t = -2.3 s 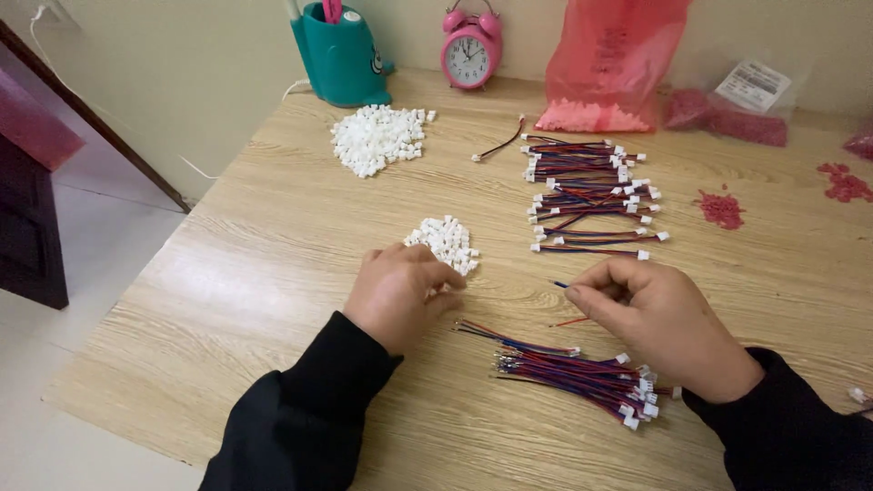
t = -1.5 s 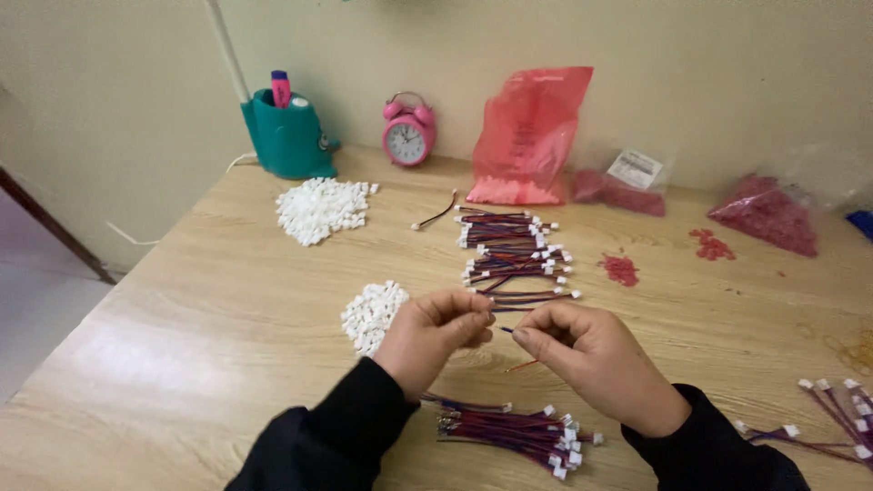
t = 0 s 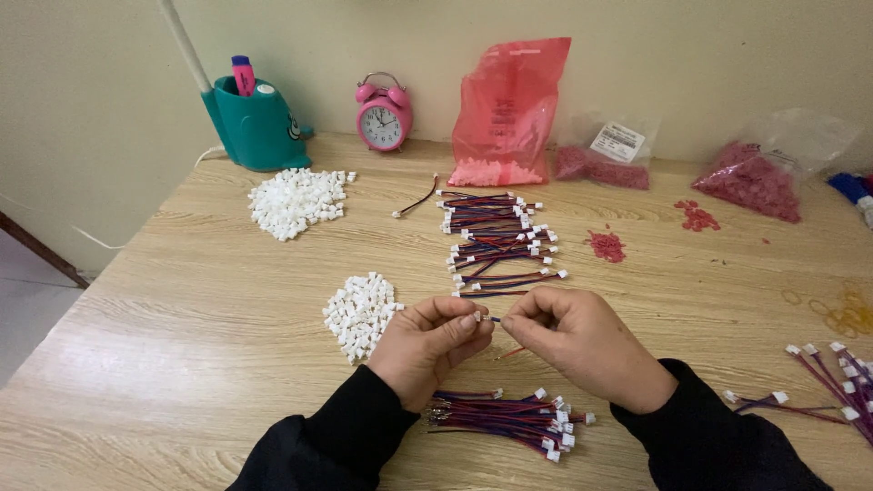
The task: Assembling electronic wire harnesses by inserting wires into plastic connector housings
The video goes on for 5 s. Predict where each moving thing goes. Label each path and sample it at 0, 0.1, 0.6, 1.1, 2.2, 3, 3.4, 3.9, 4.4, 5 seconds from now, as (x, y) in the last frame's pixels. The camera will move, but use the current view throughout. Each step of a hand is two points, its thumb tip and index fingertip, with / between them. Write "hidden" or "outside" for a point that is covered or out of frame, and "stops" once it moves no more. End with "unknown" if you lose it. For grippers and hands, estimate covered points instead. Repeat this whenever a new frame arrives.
red and blue wire harness: (521, 331) (520, 333) (520, 334) (521, 336) (502, 320) (499, 318) (498, 319) (496, 320) (492, 311) (494, 304)
white connector housing: (479, 316) (480, 320) (483, 320) (485, 322) (475, 315) (476, 317) (476, 318) (476, 319) (465, 306) (456, 303)
red and blue wire harness: (465, 394) (465, 394) (465, 394) (465, 394) (465, 394) (465, 394) (465, 394) (465, 394) (465, 394) (502, 352)
left hand: (472, 323)/(471, 312) (474, 325)/(473, 315) (475, 328)/(476, 315) (476, 330)/(475, 318) (468, 319)/(469, 309) (470, 321)/(471, 311) (470, 321)/(472, 313) (473, 320)/(475, 314) (469, 309)/(470, 286) (508, 362)/(511, 339)
right hand: (504, 323)/(514, 338) (503, 324)/(511, 338) (505, 324)/(513, 337) (503, 326)/(512, 340) (493, 333)/(489, 335) (500, 323)/(509, 329) (503, 321)/(510, 329) (498, 317)/(505, 327) (500, 332)/(494, 323) (506, 374)/(508, 370)

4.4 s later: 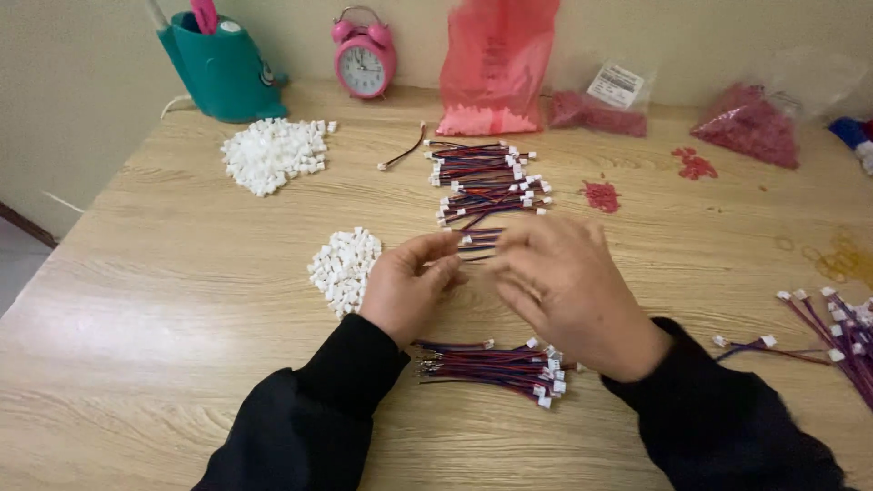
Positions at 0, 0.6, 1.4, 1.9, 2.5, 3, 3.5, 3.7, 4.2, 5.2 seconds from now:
red and blue wire harness: (454, 346) (491, 304) (499, 268) (500, 283) (493, 281) (489, 283) (510, 284) (509, 285) (504, 289) (506, 295)
left hand: (461, 262)/(461, 238) (501, 313)/(503, 290) (451, 276)/(450, 287) (461, 273)/(468, 271) (469, 279)/(468, 289) (476, 278)/(472, 278) (387, 260)/(382, 255) (402, 279)/(394, 268) (408, 258)/(394, 261) (461, 274)/(464, 260)
right hand: (492, 282)/(486, 273) (499, 326)/(500, 322) (554, 260)/(550, 262) (497, 289)/(495, 293) (495, 288)/(486, 289) (499, 287)/(487, 289) (503, 278)/(512, 293) (500, 279)/(507, 294) (497, 283)/(505, 296) (499, 288)/(494, 292)

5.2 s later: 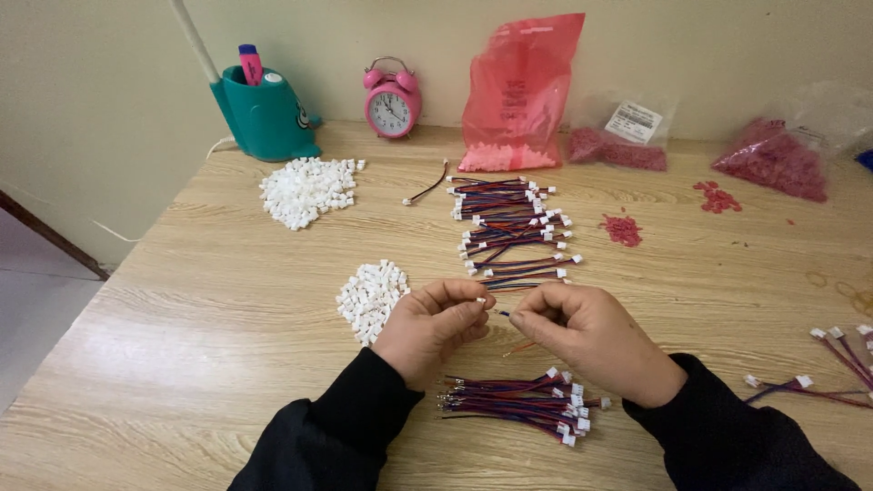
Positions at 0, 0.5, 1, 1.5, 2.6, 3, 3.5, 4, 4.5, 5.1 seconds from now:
white connector housing: (482, 300) (490, 314) (493, 317) (491, 316) (494, 319) (493, 317) (492, 317) (494, 318) stops
left hand: (482, 306)/(485, 292) (483, 317)/(494, 304) (485, 318)/(493, 305) (484, 316)/(493, 306) (487, 318)/(495, 308) (485, 317)/(492, 305) (484, 316)/(491, 307) (485, 316)/(494, 309) (489, 317)/(498, 308) (496, 320)/(499, 307)
right hand: (520, 320)/(515, 325) (517, 324)/(514, 330) (519, 321)/(517, 328) (517, 323)/(517, 331) (521, 325)/(525, 331) (522, 320)/(522, 331) (520, 323)/(520, 331) (514, 323)/(527, 339) stops

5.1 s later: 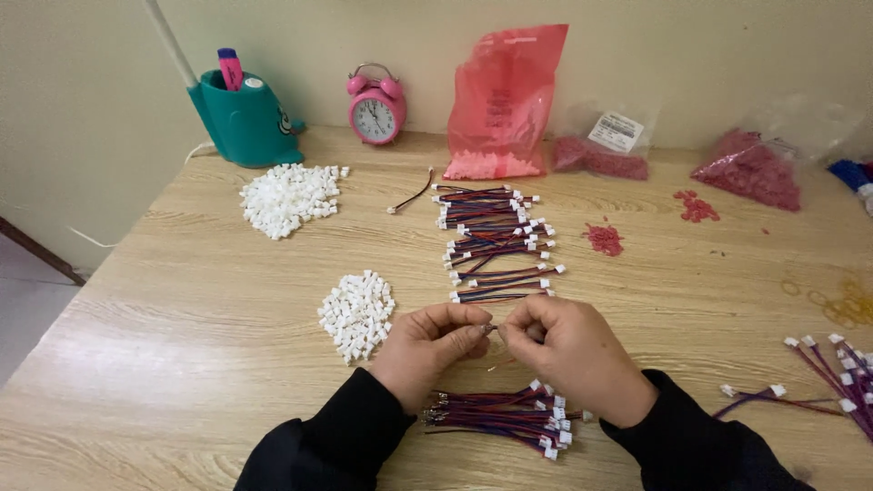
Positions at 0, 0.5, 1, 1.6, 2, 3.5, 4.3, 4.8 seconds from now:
red and blue wire harness: (513, 341) (511, 345) (509, 344) (511, 341) (510, 340) (509, 343) (504, 341) (491, 331)
white connector housing: (484, 329) (483, 330) (481, 327) (479, 324) (482, 326) (482, 329) (484, 329) (468, 317)
left hand: (481, 332)/(483, 319) (478, 332)/(482, 322) (475, 328)/(479, 315) (474, 325)/(478, 315) (480, 328)/(483, 325) (472, 330)/(478, 319) (475, 326)/(479, 315) (464, 317)/(470, 306)
right hand: (510, 336)/(514, 346) (505, 335)/(509, 344) (500, 332)/(501, 340) (503, 332)/(505, 340) (503, 332)/(504, 337) (500, 337)/(503, 342) (499, 333)/(494, 338) (486, 344)/(483, 347)

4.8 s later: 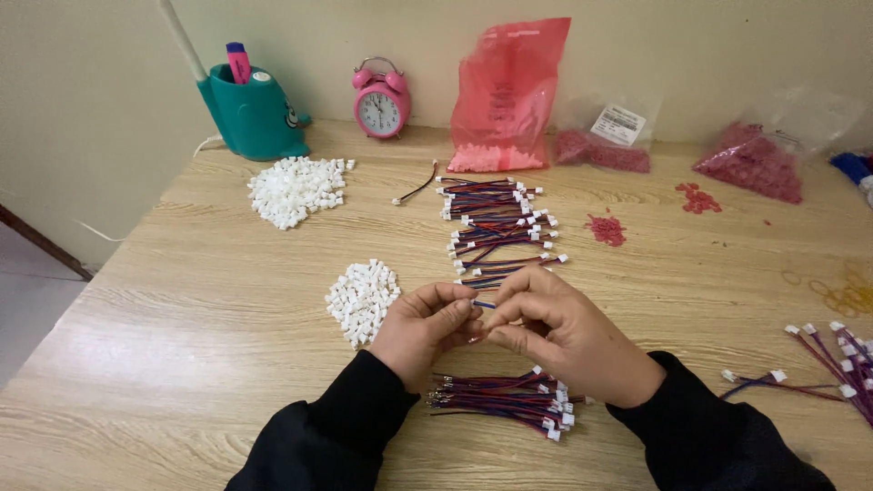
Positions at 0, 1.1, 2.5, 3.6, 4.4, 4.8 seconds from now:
red and blue wire harness: (495, 314) (498, 310) (498, 288) stops
white connector housing: (472, 303) (477, 310) (462, 291) stops
red and blue wire harness: hidden hidden hidden (517, 331) (510, 313) (508, 320)
left hand: (468, 304)/(473, 294) (474, 310)/(478, 301) (461, 290)/(460, 266) (489, 340)/(494, 336) (465, 316)/(476, 320) (476, 325)/(485, 324)
right hand: (490, 326)/(487, 328) (499, 310)/(504, 315) (520, 325)/(514, 317) (541, 321)/(533, 315) (552, 313)/(540, 290) (520, 318)/(510, 306)

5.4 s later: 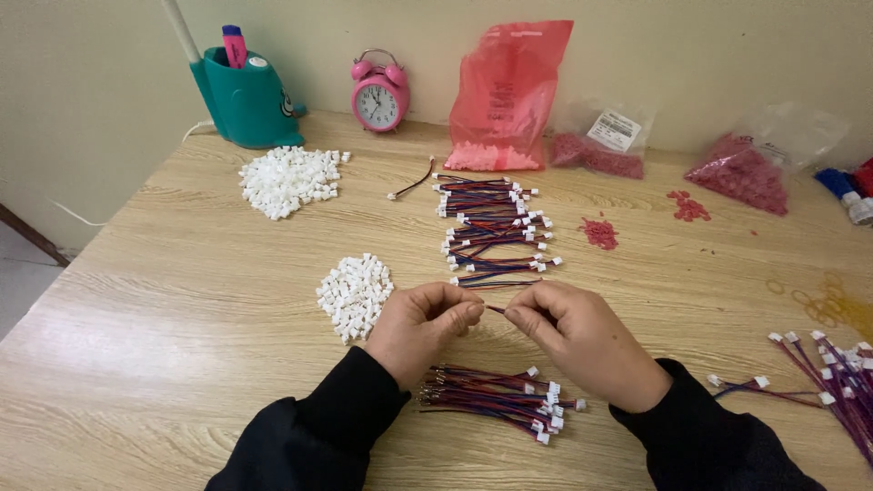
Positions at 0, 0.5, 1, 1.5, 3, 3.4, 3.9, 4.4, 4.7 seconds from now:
red and blue wire harness: (510, 314) (506, 315) (502, 311) (505, 308) (502, 316) (507, 309) (499, 322) (503, 329) (502, 330)
left hand: (479, 308)/(479, 309) (491, 317)/(486, 315) (491, 312)/(488, 318) (488, 311)/(487, 319) (480, 310)/(481, 311) (477, 303)/(478, 308) (484, 314)/(486, 317) (391, 283)/(383, 288) (404, 298)/(409, 293)
right hand: (508, 313)/(511, 325) (502, 319)/(502, 324) (500, 315)/(505, 325) (502, 310)/(509, 324) (500, 320)/(502, 326) (504, 313)/(501, 296) (501, 317)/(502, 327) (496, 323)/(501, 337) (495, 322)/(498, 335)

